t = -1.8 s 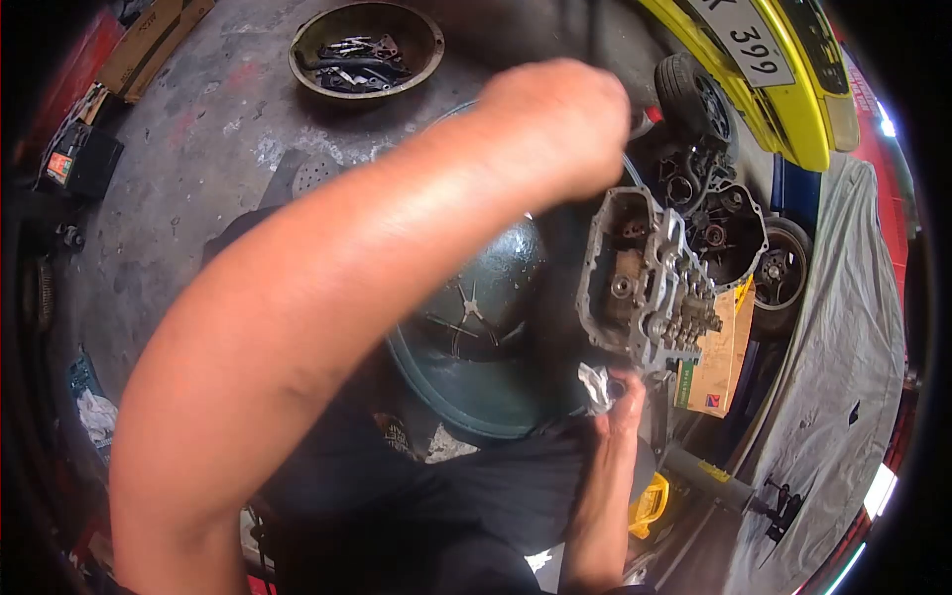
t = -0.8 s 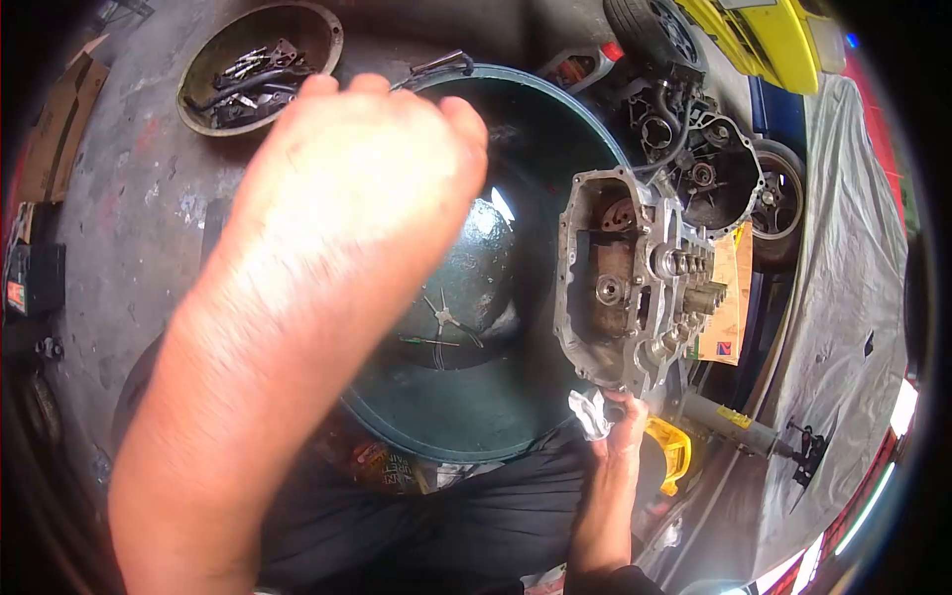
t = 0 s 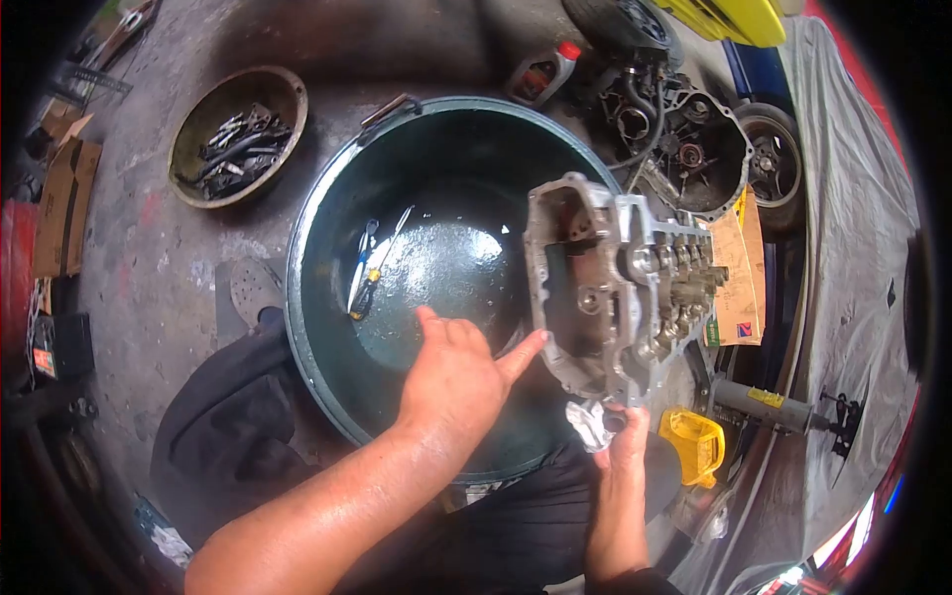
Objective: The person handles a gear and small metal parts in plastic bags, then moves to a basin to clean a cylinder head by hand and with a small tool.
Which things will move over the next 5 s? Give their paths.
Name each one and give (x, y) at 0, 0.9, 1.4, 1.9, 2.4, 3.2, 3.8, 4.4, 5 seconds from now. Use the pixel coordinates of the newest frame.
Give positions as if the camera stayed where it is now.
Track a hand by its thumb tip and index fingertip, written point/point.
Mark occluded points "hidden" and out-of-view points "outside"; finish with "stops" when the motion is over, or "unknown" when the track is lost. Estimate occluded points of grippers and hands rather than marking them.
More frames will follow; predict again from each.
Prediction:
aluminium cylinder head: (628, 290) (642, 274) (642, 278) (645, 292) (639, 291) (640, 291) (628, 289) (616, 271) (618, 270)
crumpled white rag: (588, 424) (614, 413) (596, 413) (569, 411) (560, 408) (558, 407) (559, 408) (581, 409) (584, 411)
left hand: (482, 367)/(534, 330) (478, 396)/(521, 341) (491, 384)/(557, 344) (490, 377)/(564, 317) (514, 382)/(589, 336) (509, 382)/(577, 340) (457, 392)/(469, 342) (439, 406)/(459, 356) (445, 404)/(478, 348)
right hand: (625, 401)/(616, 392) (638, 388)/(633, 375) (617, 391)/(618, 376) (593, 383)/(597, 359) (583, 379)/(589, 356) (582, 379)/(586, 358) (583, 383)/(587, 358) (601, 384)/(601, 369) (606, 385)/(603, 373)

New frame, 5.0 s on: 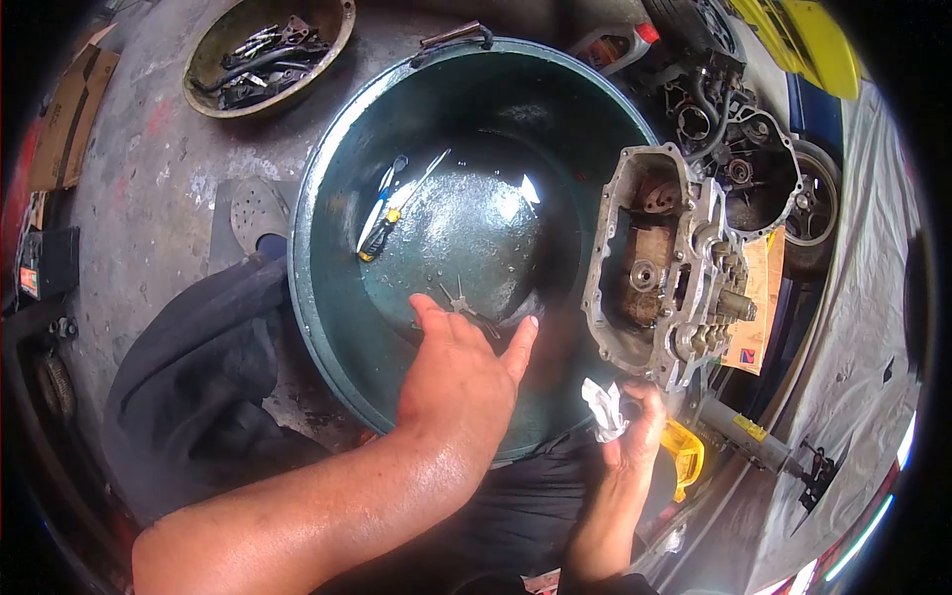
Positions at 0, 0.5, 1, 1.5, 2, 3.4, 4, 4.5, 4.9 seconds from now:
aluminium cylinder head: (669, 268) (668, 270) (671, 272) (671, 273) (681, 273) (685, 270) stops
crumpled white rag: (602, 409) (604, 409) (595, 407) (614, 411) (625, 418) (629, 417) stops
left hand: (465, 381)/(514, 322) (461, 391)/(491, 332) (460, 384)/(489, 329) (455, 389)/(481, 331) (458, 388)/(486, 338) (461, 390)/(494, 336) (457, 389)/(500, 332) (544, 324)/(587, 259) (566, 343)/(613, 275)
right hand: (631, 387)/(630, 372) (635, 384)/(631, 379) (626, 383)/(622, 376) (645, 388)/(635, 377) (658, 392)/(652, 376) (661, 385)/(661, 377) stops

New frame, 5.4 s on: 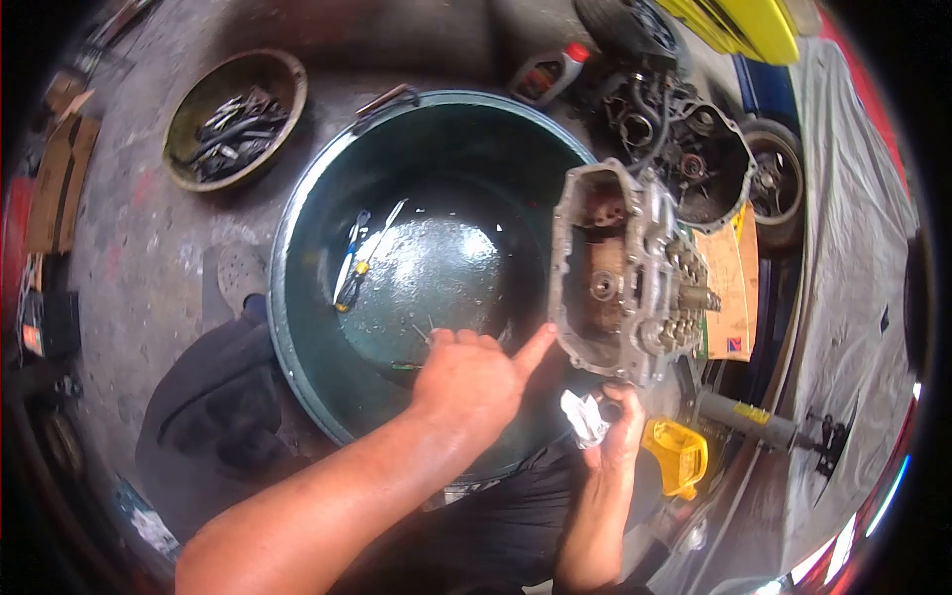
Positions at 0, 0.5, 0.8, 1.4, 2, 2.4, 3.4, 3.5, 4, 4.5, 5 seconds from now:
aluminium cylinder head: (632, 277) (614, 298) (610, 298) (610, 297) (614, 296) (618, 282) (600, 297) (586, 297) (590, 290) (587, 306) (585, 301)
crumpled white rag: (585, 418) (549, 413) (549, 410) (545, 410) (540, 411) (551, 416) (487, 395) (477, 399) (467, 375) (468, 373) (459, 394)
left hand: (497, 378)/(539, 329) (477, 374)/(506, 300) (487, 361)/(520, 285) (477, 317)/(491, 290) (485, 351)/(516, 314) (468, 370)/(487, 322) (492, 372)/(482, 357) (481, 371)/(468, 363) (468, 333)/(447, 317) (476, 323)/(450, 308) (472, 320)/(438, 303)
right hand: (611, 388)/(607, 383) (578, 382)/(582, 362) (571, 376)/(578, 358) (566, 374)/(571, 361) (564, 375)/(572, 361) (581, 383)/(582, 371) (501, 366)/(519, 355) (489, 367)/(508, 360) (481, 349)/(509, 345) (480, 346)/(504, 341) (465, 359)/(496, 348)

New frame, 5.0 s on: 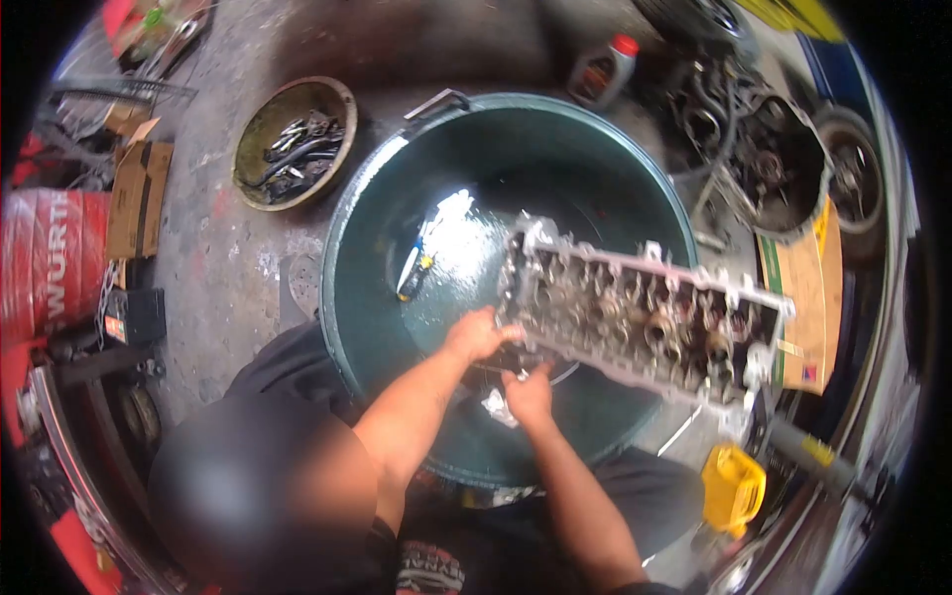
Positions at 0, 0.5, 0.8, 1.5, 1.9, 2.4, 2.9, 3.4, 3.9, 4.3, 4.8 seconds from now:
aluminium cylinder head: (640, 320) (659, 329) (659, 329) (639, 330) (644, 316) (631, 324) (645, 329) (619, 322) (656, 328) (644, 349) (624, 326)
crumpled white rag: (498, 406) hidden hidden hidden hidden (779, 358) (776, 357) (776, 309) (748, 314) (739, 376) (740, 365)
black and yellow screwdriver: (425, 262) (425, 262) (425, 262) (425, 262) (425, 262) (425, 262) (425, 262) (425, 262) (425, 262) (443, 256) (477, 244)
left hand: (518, 335)/(490, 315) (488, 301)/(471, 230) (280, 208)/(286, 161) (408, 294)/(398, 253) (520, 316)/(506, 310) (531, 287)/(523, 292) (559, 308)/(559, 312) (475, 292)/(465, 292) (512, 364)/(511, 358) (429, 276)/(424, 272) (449, 255)/(476, 242)
right hand: (506, 374)/(542, 363) (339, 338)/(345, 316) (299, 408)/(315, 371) (790, 331)/(803, 332) (795, 324)/(782, 312) (808, 341)/(786, 313) (814, 328)/(793, 307) (805, 274)/(788, 247) (782, 281)/(770, 259) (778, 342)/(772, 304) (773, 326)/(764, 309)

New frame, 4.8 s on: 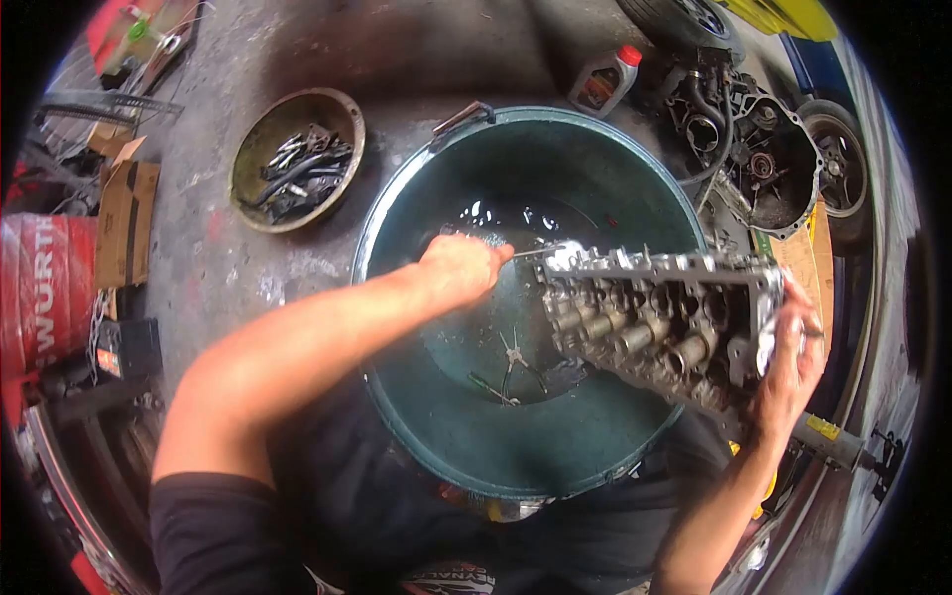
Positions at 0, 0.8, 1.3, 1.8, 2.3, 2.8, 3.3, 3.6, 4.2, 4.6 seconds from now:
aluminium cylinder head: (662, 324) (661, 320) (653, 312) (656, 311) (656, 308) (641, 337) (635, 355) (641, 357) (648, 314) (648, 304)
crumpled white rag: (766, 348) (782, 355) (766, 336) (765, 332) (762, 341) hidden hidden hidden (785, 361) (781, 342)
black and yellow screwdriver: (509, 256) hidden hidden hidden hidden (511, 265) (506, 275) (506, 281) (504, 285) (503, 271)
left hand: (482, 268)/(503, 253) (506, 268)/(509, 268) (502, 244)/(504, 244) (520, 260)/(521, 260) (514, 260)/(517, 261) (479, 282)/(482, 280) (474, 295)/(489, 276) (478, 299)/(482, 292) (464, 297)/(468, 296) (467, 287)/(470, 286)
right hand: (791, 312)/(781, 298) (824, 321)/(798, 319) (798, 302)/(777, 308) (792, 293)/(776, 298) (792, 301)/(774, 317) (738, 437)/(727, 429) (735, 436)/(746, 401) (726, 472)/(737, 429) (815, 315)/(815, 266) (797, 299)/(806, 253)

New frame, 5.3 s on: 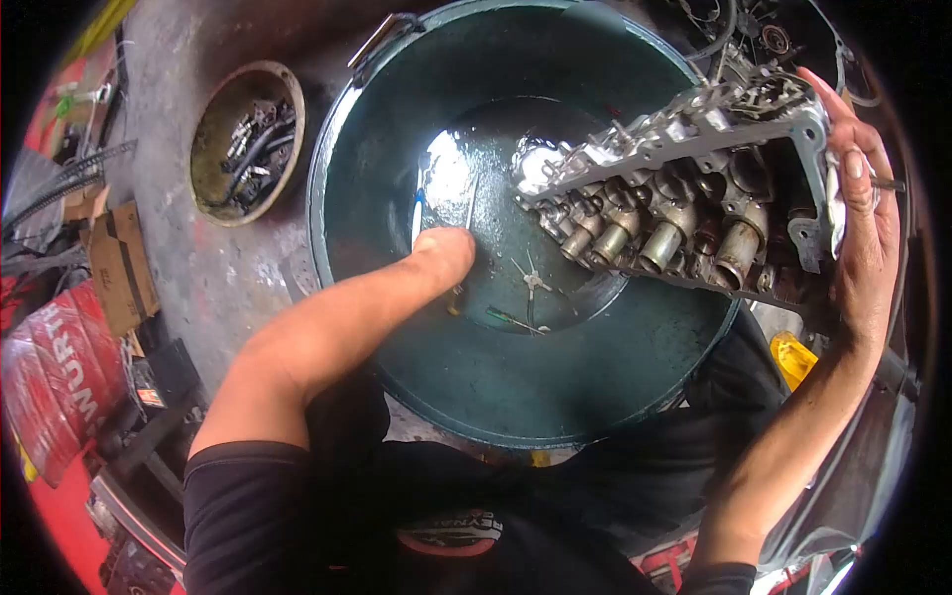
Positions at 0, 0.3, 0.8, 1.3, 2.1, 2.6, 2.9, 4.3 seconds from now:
aluminium cylinder head: (692, 186) (742, 195) (680, 174) (633, 181) (643, 168) (639, 172) (639, 175) (642, 181)
crumpled white rag: (835, 208) (835, 213) (840, 212) (858, 175) stops
black and yellow screwdriver: (469, 231) (486, 288) stops
blue and white toothbrush: (419, 201) (423, 198) (517, 136) hidden hidden (506, 133) (473, 133) hidden
left hand: (454, 261)/(452, 252) (436, 216)/(417, 208) (506, 142)/(503, 142) (491, 204)/(495, 202) (512, 198)/(517, 199) (481, 148)/(482, 149) (496, 145)/(505, 144) (541, 138)/(530, 139)
right hand: (853, 146)/(822, 125) (858, 153)/(828, 131) (847, 146)/(831, 148) (833, 147)/(816, 128) (828, 138)/(818, 131) (830, 145)/(818, 135) (835, 145)/(816, 132) (831, 137)/(817, 127)

